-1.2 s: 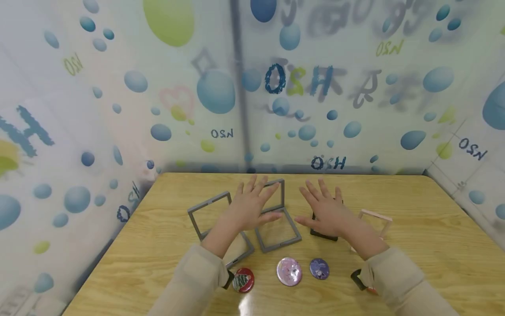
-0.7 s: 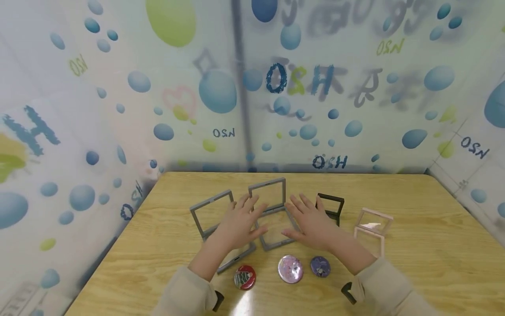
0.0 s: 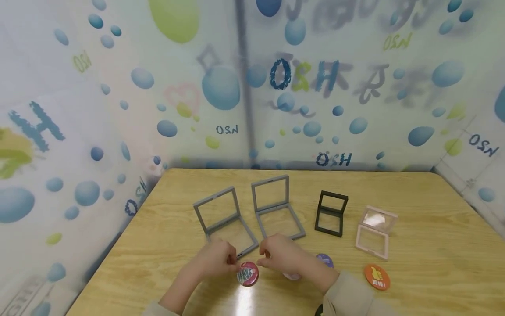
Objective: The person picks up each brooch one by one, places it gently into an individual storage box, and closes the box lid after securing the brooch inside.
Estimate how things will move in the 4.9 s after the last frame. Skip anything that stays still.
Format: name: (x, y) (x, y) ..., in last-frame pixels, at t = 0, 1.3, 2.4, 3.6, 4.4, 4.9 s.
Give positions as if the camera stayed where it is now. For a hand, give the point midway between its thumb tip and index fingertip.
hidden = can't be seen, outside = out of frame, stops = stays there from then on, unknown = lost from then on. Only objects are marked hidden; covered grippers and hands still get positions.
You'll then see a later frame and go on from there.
red round brooch: (248, 274) (247, 269) (232, 238) stops
left hand: (233, 270) (234, 272) (222, 236) (221, 240) (183, 222) (189, 205)
right hand: (255, 260) (247, 268) (234, 239) (234, 240) (241, 248) (242, 253)

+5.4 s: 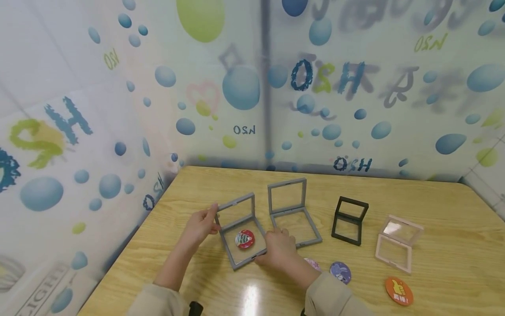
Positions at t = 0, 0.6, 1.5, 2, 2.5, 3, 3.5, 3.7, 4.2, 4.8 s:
left hand: (213, 209) (222, 227) (228, 239) (229, 240) (231, 245) (233, 237) (239, 238) stops

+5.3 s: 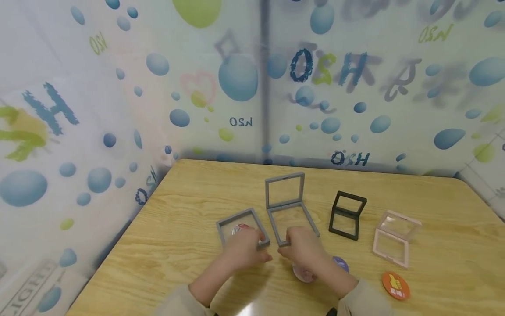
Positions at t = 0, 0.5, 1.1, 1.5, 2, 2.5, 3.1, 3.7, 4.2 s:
pink round brooch: (305, 270) (305, 267) (306, 268) (304, 264) (300, 244) (294, 224) stops
left hand: (264, 252) (285, 270) (292, 269) (291, 267) (285, 244) (280, 223) stops
right hand: (279, 250) (309, 263) (310, 270) (308, 262) (304, 243) (298, 224) stops

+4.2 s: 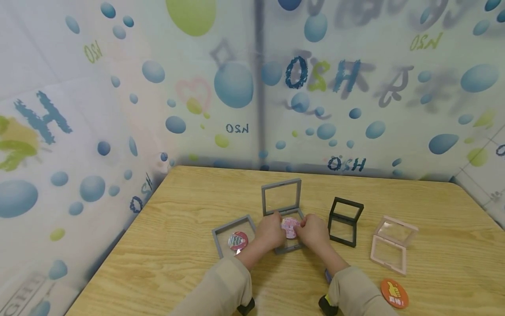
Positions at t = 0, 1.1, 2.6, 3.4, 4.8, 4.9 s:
gray hinged display box: (285, 215) (285, 215) (288, 221) (290, 229) stops
left hand: (277, 228) (277, 228) (263, 198) (273, 222) (276, 237) (276, 236)
right hand: (295, 228) (297, 228) (300, 242) stops

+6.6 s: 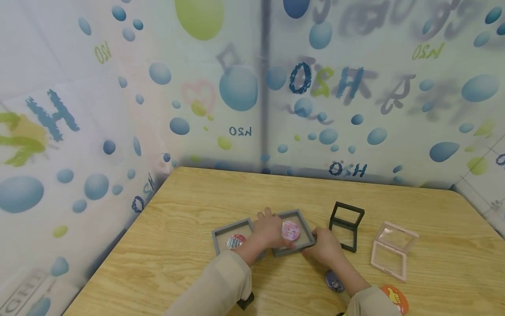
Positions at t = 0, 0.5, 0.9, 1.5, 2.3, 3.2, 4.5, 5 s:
blue-purple round brooch: (335, 280) (335, 280) (335, 280) (335, 280) (336, 280) (335, 276) (344, 233) (344, 231)
left hand: (281, 236) (281, 236) (281, 235) (302, 241) (323, 277) (323, 278) (332, 233) (333, 230)
right hand: (303, 247) (303, 247) (303, 247) (324, 256) (340, 286) (339, 282) (346, 240) (346, 235)

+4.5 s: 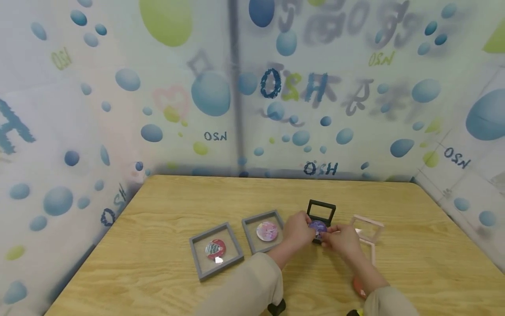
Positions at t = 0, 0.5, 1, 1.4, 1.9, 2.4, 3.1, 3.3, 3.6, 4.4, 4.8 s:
left hand: (307, 230) (308, 227) (307, 230) (308, 231) (308, 232) (302, 224) (304, 208) (304, 208) (304, 209) (308, 212) (308, 220)
right hand: (320, 236) (320, 231) (319, 233) (319, 233) (320, 233) (323, 238) (320, 247) stops

